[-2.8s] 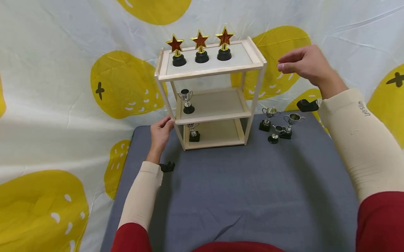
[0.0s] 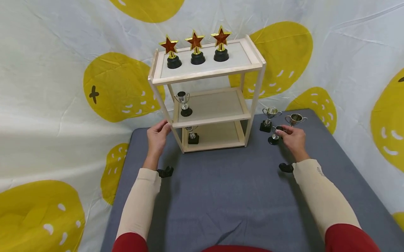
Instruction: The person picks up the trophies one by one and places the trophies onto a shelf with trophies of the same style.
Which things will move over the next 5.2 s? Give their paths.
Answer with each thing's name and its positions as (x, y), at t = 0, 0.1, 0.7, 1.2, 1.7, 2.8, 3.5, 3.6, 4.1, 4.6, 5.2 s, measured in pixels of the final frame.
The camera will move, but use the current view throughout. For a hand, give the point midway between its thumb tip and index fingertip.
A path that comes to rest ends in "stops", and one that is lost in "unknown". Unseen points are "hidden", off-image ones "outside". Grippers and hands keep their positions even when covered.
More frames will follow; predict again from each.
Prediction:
silver cup trophy with round base: (275, 135) (275, 135) (272, 137) (269, 138) (264, 139) (251, 139) (243, 136) (242, 135) (236, 132) (229, 129) (224, 123)
right hand: (284, 128) (283, 127) (279, 128) (276, 130) (272, 131) (258, 130) (250, 125) (248, 125) (243, 122) (237, 118) (230, 112)

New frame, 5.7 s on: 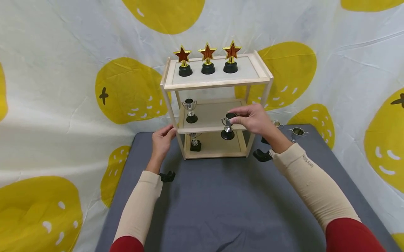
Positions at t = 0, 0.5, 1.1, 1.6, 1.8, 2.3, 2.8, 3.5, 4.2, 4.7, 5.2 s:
silver cup trophy with round base: (229, 127) (226, 124) (222, 119) (219, 115) (218, 114) (216, 111) stops
right hand: (233, 118) (230, 114) (225, 109) (221, 104) (221, 104) (219, 101) stops

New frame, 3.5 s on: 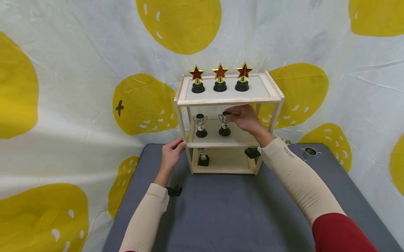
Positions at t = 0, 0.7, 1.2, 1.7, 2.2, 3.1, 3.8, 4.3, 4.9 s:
right hand: (229, 114) (228, 113) (227, 113) (228, 114) (236, 117) (259, 141) (277, 151) (298, 152) (312, 150)

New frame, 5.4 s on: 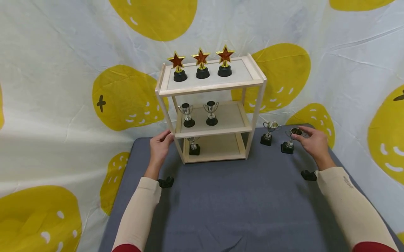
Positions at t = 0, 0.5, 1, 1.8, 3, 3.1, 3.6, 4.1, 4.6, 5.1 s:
silver cup trophy with square base: (291, 141) (291, 140) (290, 140) (290, 142) (275, 151) (274, 152) (268, 155) (261, 155) (256, 155) (249, 156)
right hand: (301, 132) (298, 131) (297, 129) (296, 135) (282, 143) (281, 144) (275, 147) (269, 146) (264, 146) (257, 147)

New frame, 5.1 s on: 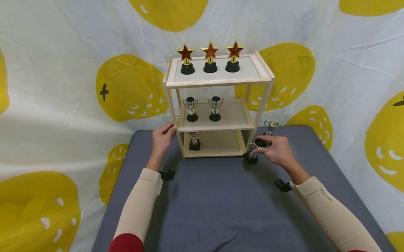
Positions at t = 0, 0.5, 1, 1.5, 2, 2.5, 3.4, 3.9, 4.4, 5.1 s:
silver cup trophy with square base: (254, 152) (247, 151) (239, 151) (233, 150) (227, 149) (222, 145) (214, 142) stops
right hand: (259, 145) (251, 144) (243, 144) (236, 144) (231, 142) (226, 139) (219, 132) (219, 126) (217, 126) (216, 128)

